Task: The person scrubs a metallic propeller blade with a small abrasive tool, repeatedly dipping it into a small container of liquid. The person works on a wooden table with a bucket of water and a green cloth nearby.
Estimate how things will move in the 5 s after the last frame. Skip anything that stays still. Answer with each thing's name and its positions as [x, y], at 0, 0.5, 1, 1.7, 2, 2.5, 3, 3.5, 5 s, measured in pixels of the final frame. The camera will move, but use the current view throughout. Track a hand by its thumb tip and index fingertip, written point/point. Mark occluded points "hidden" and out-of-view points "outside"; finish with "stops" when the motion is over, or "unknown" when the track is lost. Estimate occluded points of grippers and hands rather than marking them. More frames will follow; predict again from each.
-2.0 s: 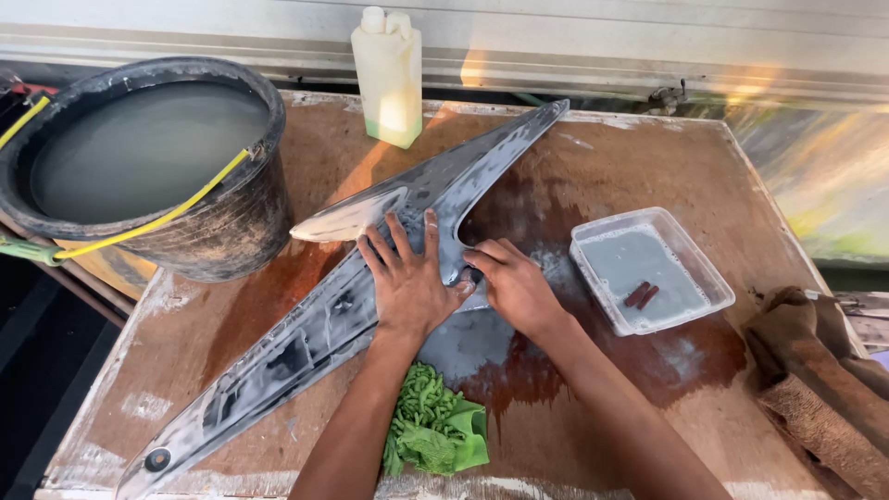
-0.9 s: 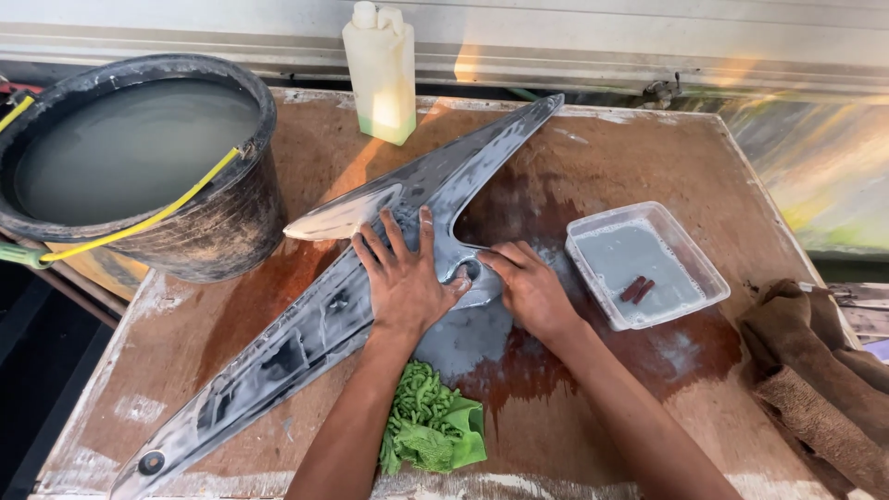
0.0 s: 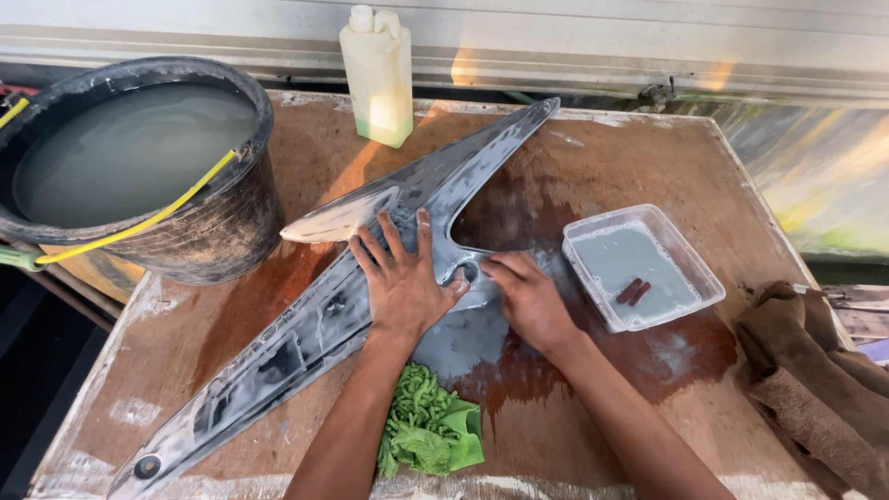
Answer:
right hand: [499, 276]/[480, 265] [498, 306]/[478, 291] [530, 280]/[506, 268] [537, 286]/[509, 273] [527, 295]/[499, 283] [533, 290]/[505, 278] [509, 283]/[480, 272] [543, 277]/[521, 260] [525, 276]/[506, 267]

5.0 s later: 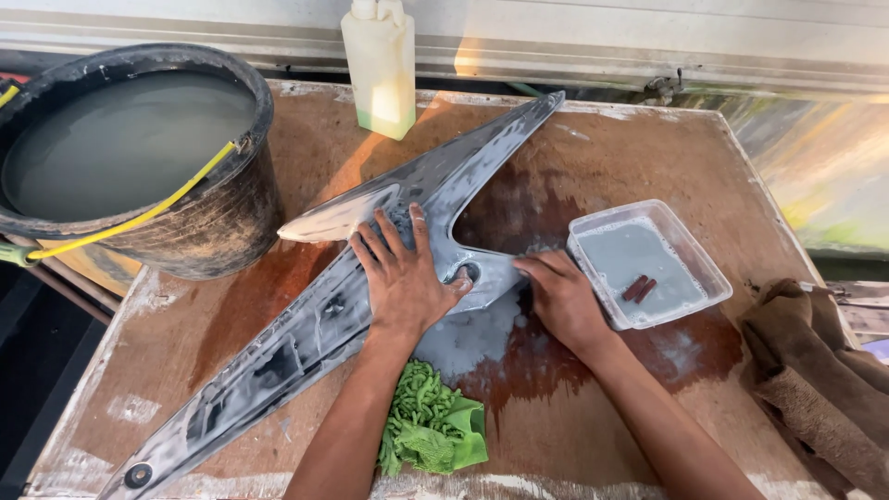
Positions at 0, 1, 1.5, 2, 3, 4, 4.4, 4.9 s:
right hand: [529, 272]/[511, 262] [493, 262]/[476, 257] [494, 259]/[480, 253] [503, 263]/[482, 257] [502, 268]/[483, 259] [520, 272]/[501, 260] [543, 283]/[524, 268] [528, 272]/[516, 268]

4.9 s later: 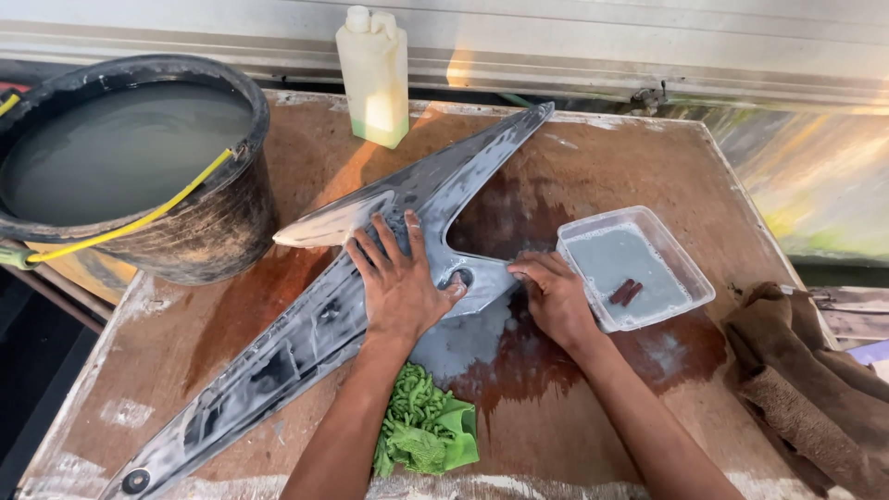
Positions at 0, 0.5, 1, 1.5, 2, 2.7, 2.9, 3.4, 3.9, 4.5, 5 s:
small folded sandpaper piece: [513, 265] [513, 263] [508, 262] [512, 263] [514, 264] [483, 256] [482, 254] [494, 257] [509, 261] stops
right hand: [520, 273]/[509, 270] [514, 266]/[508, 259] [510, 264]/[504, 260] [514, 267]/[509, 260] [513, 271]/[511, 263] [478, 260]/[476, 255] [479, 258]/[476, 253] [488, 261]/[486, 256] [507, 265]/[505, 263] stops

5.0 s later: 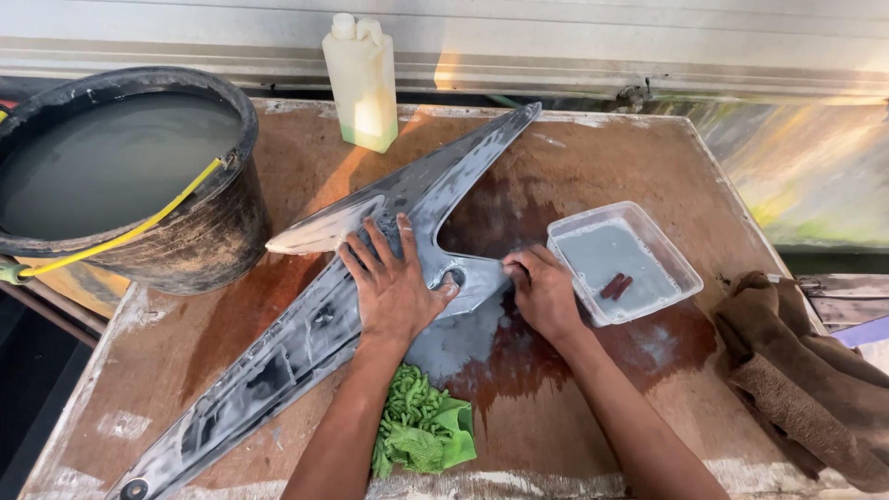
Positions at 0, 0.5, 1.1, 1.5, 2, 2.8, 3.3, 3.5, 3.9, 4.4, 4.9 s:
right hand: [505, 268]/[504, 266] [510, 271]/[498, 268] [519, 287]/[497, 277] [531, 282]/[511, 263] [512, 297]/[489, 290] [516, 298]/[493, 281] [531, 285]/[509, 272] [503, 308]/[482, 295] [531, 281]/[505, 271] [508, 303]/[482, 291] [532, 281]/[508, 269]

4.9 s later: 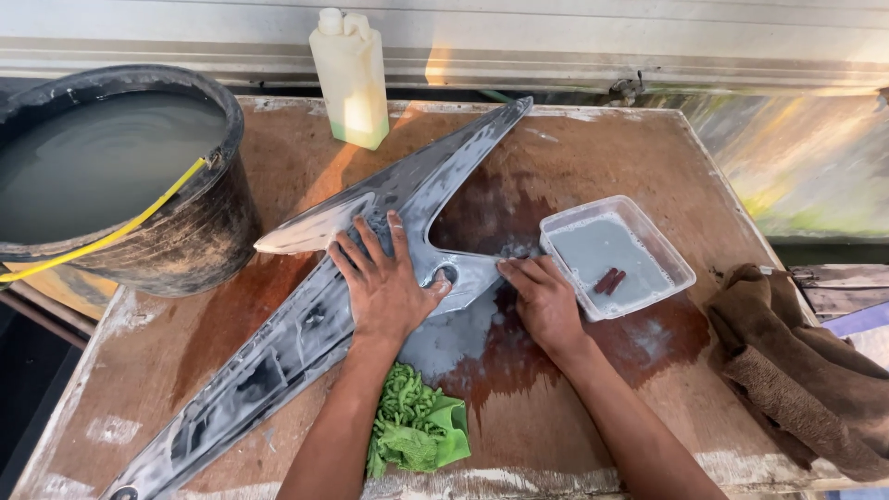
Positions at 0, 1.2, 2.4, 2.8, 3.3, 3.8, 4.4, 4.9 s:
right hand: [521, 278]/[498, 267] [514, 279]/[491, 263] [508, 284]/[487, 265] [492, 301]/[471, 289] [515, 279]/[492, 266] [497, 299]/[475, 292] [494, 298]/[472, 290] [487, 301]/[467, 288]

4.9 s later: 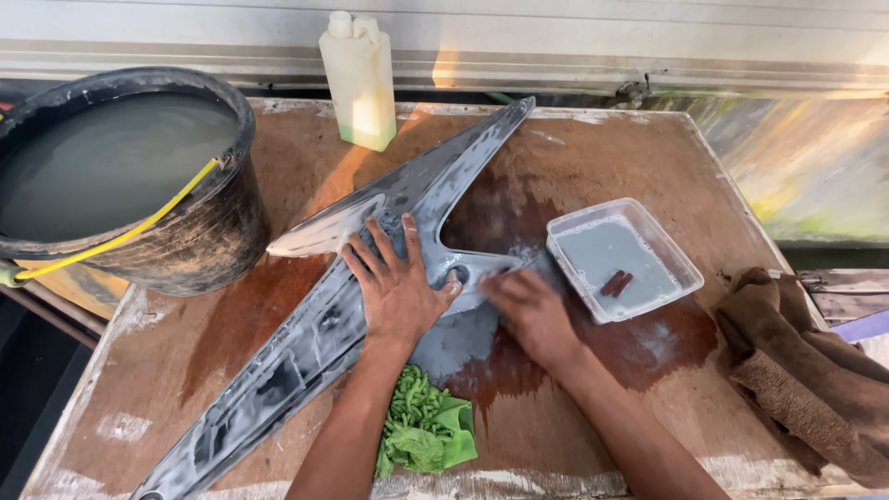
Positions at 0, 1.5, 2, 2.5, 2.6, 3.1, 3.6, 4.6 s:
right hand: [496, 301]/[476, 287] [485, 306]/[473, 295] [507, 282]/[488, 269] [499, 305]/[473, 295] [508, 279]/[486, 268] [486, 306]/[473, 294] [479, 283]/[472, 271] [488, 283]/[484, 265]

